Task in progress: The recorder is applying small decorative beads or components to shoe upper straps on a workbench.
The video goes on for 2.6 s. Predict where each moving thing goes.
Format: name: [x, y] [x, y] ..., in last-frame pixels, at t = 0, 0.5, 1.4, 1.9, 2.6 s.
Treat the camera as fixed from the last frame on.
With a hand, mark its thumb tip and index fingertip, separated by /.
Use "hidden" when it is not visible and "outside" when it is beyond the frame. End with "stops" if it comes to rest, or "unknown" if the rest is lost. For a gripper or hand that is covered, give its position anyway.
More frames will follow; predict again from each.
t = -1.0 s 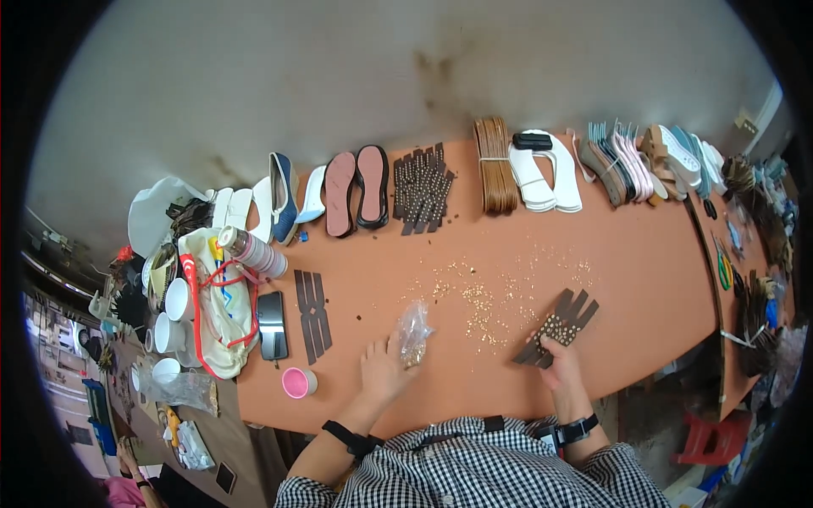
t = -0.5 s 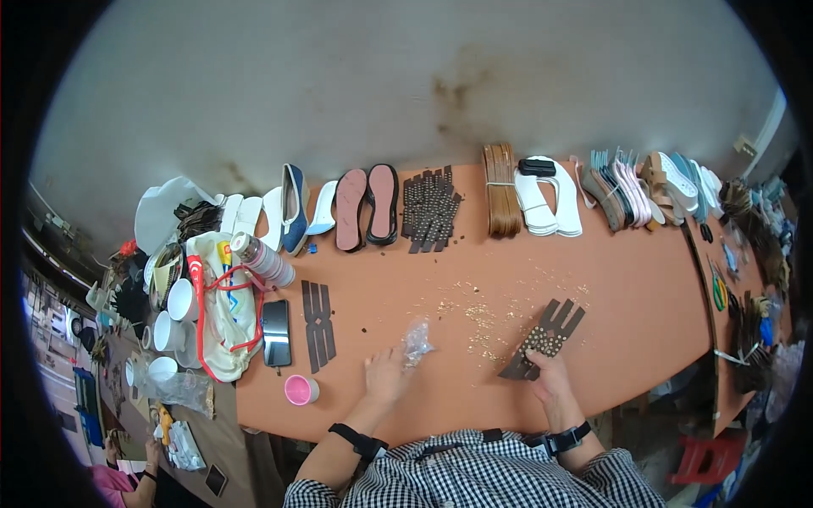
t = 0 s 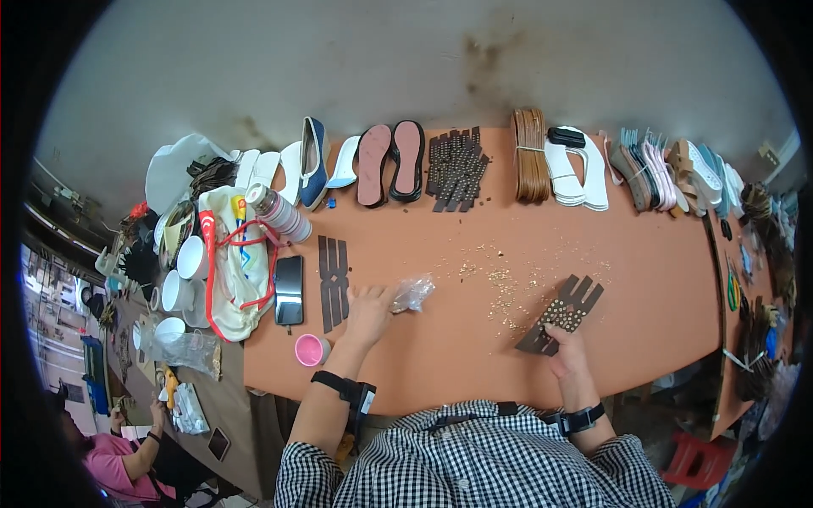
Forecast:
clear plastic bag of gold beads: [409, 295] [400, 289] [433, 304] [415, 313] [423, 314]
left hand: [391, 308]/[397, 287] [399, 310]/[378, 279] [420, 322]/[413, 301] [386, 307]/[366, 290] [412, 330]/[413, 314]

